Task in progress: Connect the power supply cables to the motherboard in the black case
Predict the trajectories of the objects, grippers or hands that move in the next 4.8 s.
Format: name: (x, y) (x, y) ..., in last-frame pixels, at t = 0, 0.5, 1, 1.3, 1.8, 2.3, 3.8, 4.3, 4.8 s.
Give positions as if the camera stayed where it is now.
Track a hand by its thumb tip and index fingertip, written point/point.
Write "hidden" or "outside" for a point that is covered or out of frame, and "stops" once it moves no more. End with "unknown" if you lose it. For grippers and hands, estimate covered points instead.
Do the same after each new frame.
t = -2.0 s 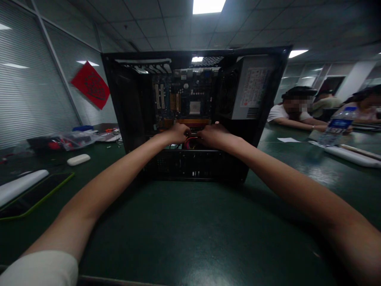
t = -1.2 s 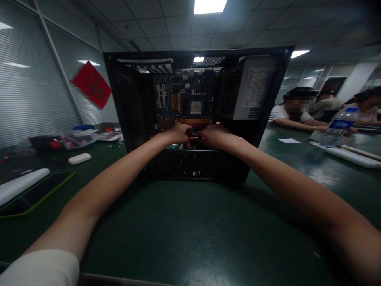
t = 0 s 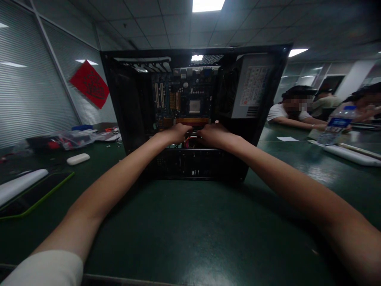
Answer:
right hand: (197, 139)/(198, 138) (196, 139)/(199, 138) (196, 139)/(199, 138) (197, 139)/(201, 138) (195, 140)/(190, 136) (198, 126)/(193, 126) (198, 135)/(196, 138) (198, 135)/(197, 139) (194, 131)/(192, 134)

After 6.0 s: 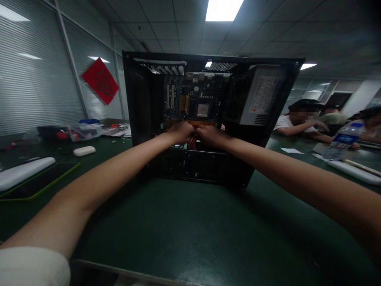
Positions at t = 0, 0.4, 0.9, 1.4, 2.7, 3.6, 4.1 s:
left hand: (194, 137)/(192, 138) (190, 136)/(192, 139) (191, 137)/(192, 139) (192, 136)/(192, 140) (191, 136)/(193, 139) (194, 137)/(192, 140) (187, 132)/(192, 134)
right hand: (197, 136)/(195, 134) (197, 136)/(195, 134) (198, 136)/(197, 135) (197, 136)/(196, 135) (206, 137)/(205, 140) (207, 138)/(205, 140) (206, 130)/(207, 134)

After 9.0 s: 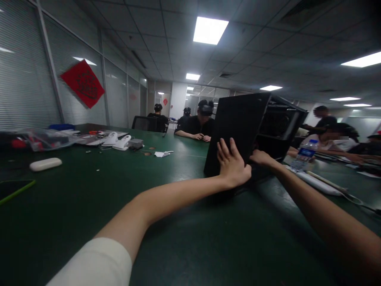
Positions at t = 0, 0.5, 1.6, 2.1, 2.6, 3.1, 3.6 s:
black computer case: (253, 139) (224, 139) (171, 134) stops
multicolored power supply cable bundle: hidden (214, 158) (214, 158) (186, 154) (179, 159) (181, 153) (184, 142)
left hand: (248, 167)/(230, 139) (186, 159)/(178, 132) (118, 135)/(122, 115) (185, 156)/(187, 156) (168, 157)/(171, 153) (167, 151)/(169, 145) (170, 152)/(174, 144)

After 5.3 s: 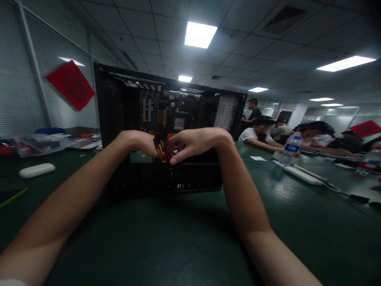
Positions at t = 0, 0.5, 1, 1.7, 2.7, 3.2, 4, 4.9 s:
multicolored power supply cable bundle: (168, 149) (177, 150) (192, 146) (189, 143) (190, 146) (189, 141) (189, 144) (184, 141)
right hand: (170, 165)/(169, 159) (173, 146)/(181, 150) (183, 135)/(194, 144) (182, 133)/(190, 141) (183, 138)/(190, 142) (183, 129)/(198, 132) (183, 129)/(191, 136) (167, 132)/(173, 133)

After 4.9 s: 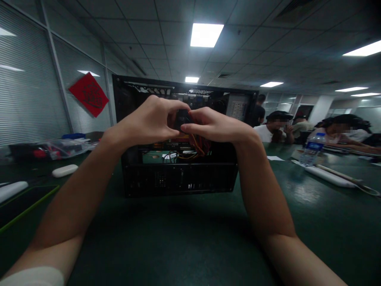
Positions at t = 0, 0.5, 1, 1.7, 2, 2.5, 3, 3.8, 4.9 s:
multicolored power supply cable bundle: (195, 141) (200, 144) (200, 144) (201, 154) (205, 155) (202, 153) (202, 155) (189, 150) (191, 136)
left hand: (185, 134)/(191, 117) (188, 138)/(196, 118) (185, 137)/(195, 122) (194, 165)/(195, 146) (196, 165)/(198, 145) (194, 158)/(192, 142) (188, 154)/(184, 141) (177, 140)/(175, 131) (181, 130)/(182, 108)
right hand: (178, 133)/(184, 134) (182, 135)/(194, 133) (185, 138)/(197, 138) (197, 171)/(209, 165) (202, 173)/(214, 163) (199, 167)/(208, 160) (191, 161)/(200, 157) (175, 147)/(176, 144) (180, 107)/(183, 123)

